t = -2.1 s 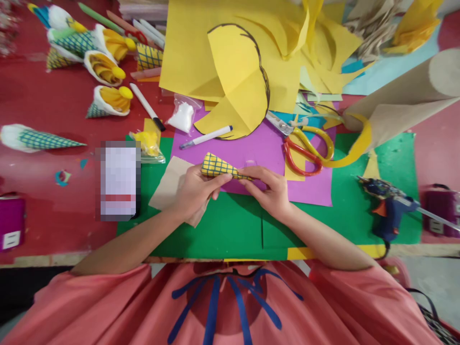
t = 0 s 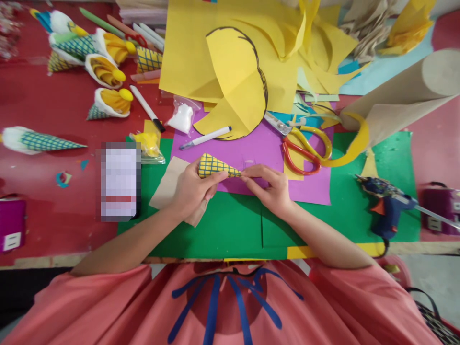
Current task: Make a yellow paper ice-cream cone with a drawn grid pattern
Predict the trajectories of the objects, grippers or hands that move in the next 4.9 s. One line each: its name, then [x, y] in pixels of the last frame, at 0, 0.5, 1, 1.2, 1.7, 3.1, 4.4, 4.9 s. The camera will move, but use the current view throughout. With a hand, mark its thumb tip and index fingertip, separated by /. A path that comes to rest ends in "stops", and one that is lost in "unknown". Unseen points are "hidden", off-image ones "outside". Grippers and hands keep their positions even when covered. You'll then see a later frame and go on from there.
left hand: [227, 172]/[214, 176] [230, 175]/[217, 178] [228, 175]/[217, 178] [225, 172]/[213, 177] [225, 172]/[212, 179] [232, 182]/[221, 183] [223, 172]/[212, 177] [225, 175]/[214, 178]
right hand: [244, 178]/[241, 178] [242, 177]/[244, 173] [250, 169]/[247, 169] [250, 170]/[250, 164] [250, 175]/[246, 176] [239, 182]/[236, 172] [254, 165]/[251, 173] [252, 170]/[248, 176]

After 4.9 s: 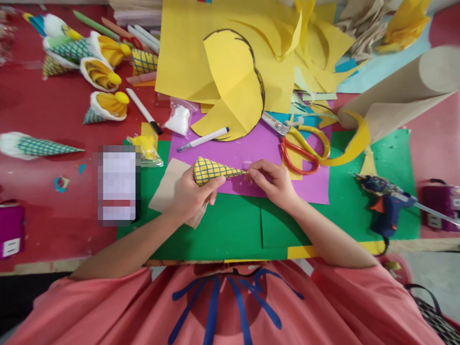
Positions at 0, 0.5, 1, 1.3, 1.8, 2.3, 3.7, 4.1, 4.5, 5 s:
yellow paper cone with grid pattern: [213, 172] [213, 173] [218, 175] [219, 166] [220, 175] [221, 176] [214, 163] [219, 166] [220, 165] [225, 163]
left hand: [223, 176]/[213, 180] [224, 179]/[214, 180] [230, 184]/[221, 183] [223, 173]/[220, 173] [231, 183]/[223, 188] [231, 181]/[218, 180] [219, 167]/[210, 169] [222, 168]/[217, 171] [224, 168]/[217, 172] [216, 167]/[211, 175]
right hand: [250, 171]/[247, 177] [247, 174]/[246, 175] [242, 177]/[236, 172] [245, 172]/[236, 167] [238, 182]/[234, 174] [237, 184]/[234, 176] [254, 166]/[249, 163] [249, 177]/[245, 175] [250, 179]/[244, 172] [254, 176]/[244, 170]

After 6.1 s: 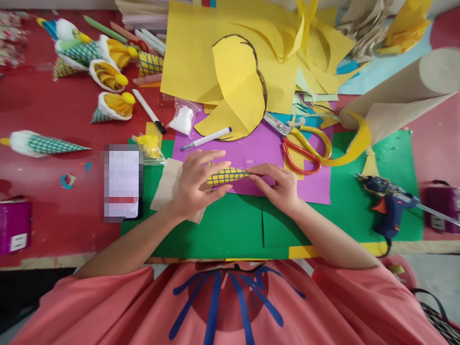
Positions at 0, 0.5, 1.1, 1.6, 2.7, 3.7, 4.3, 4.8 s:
yellow paper cone with grid pattern: [223, 176] [223, 182] [226, 185] [225, 175] [227, 179] [226, 180] [226, 181] [229, 173]
left hand: [230, 186]/[230, 166] [230, 186]/[235, 171] [231, 189]/[238, 178] [229, 181]/[227, 167] [228, 179]/[229, 171] [225, 176]/[227, 169] [227, 176]/[228, 170] [226, 182]/[226, 157]
right hand: [250, 177]/[244, 172] [246, 182]/[240, 174] [248, 174]/[246, 180] [266, 159]/[261, 147] [252, 173]/[245, 164] [253, 176]/[248, 168] [246, 185]/[241, 171] [246, 182]/[242, 172]

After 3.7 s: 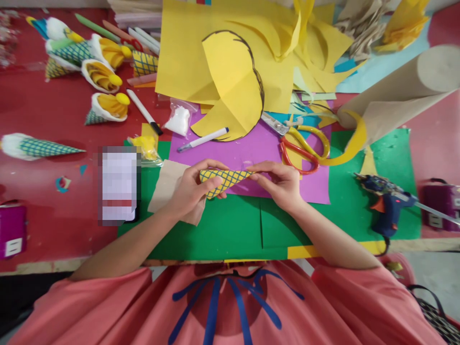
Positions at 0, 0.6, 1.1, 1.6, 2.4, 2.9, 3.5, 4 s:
yellow paper cone with grid pattern: [223, 181] [224, 183] [226, 175] [221, 187] [211, 189] [223, 183] [237, 167] [242, 167]
left hand: [222, 178]/[224, 170] [224, 178]/[225, 171] [223, 184]/[223, 158] [233, 200]/[231, 179] [225, 190]/[217, 181] [227, 189]/[228, 168] [224, 181]/[225, 167] [218, 175]/[220, 166]
right hand: [250, 178]/[245, 170] [243, 186]/[238, 173] [243, 183]/[239, 173] [229, 197]/[228, 195] [233, 209]/[215, 196] [236, 195]/[230, 189] [253, 170]/[254, 173] [253, 167]/[256, 175]

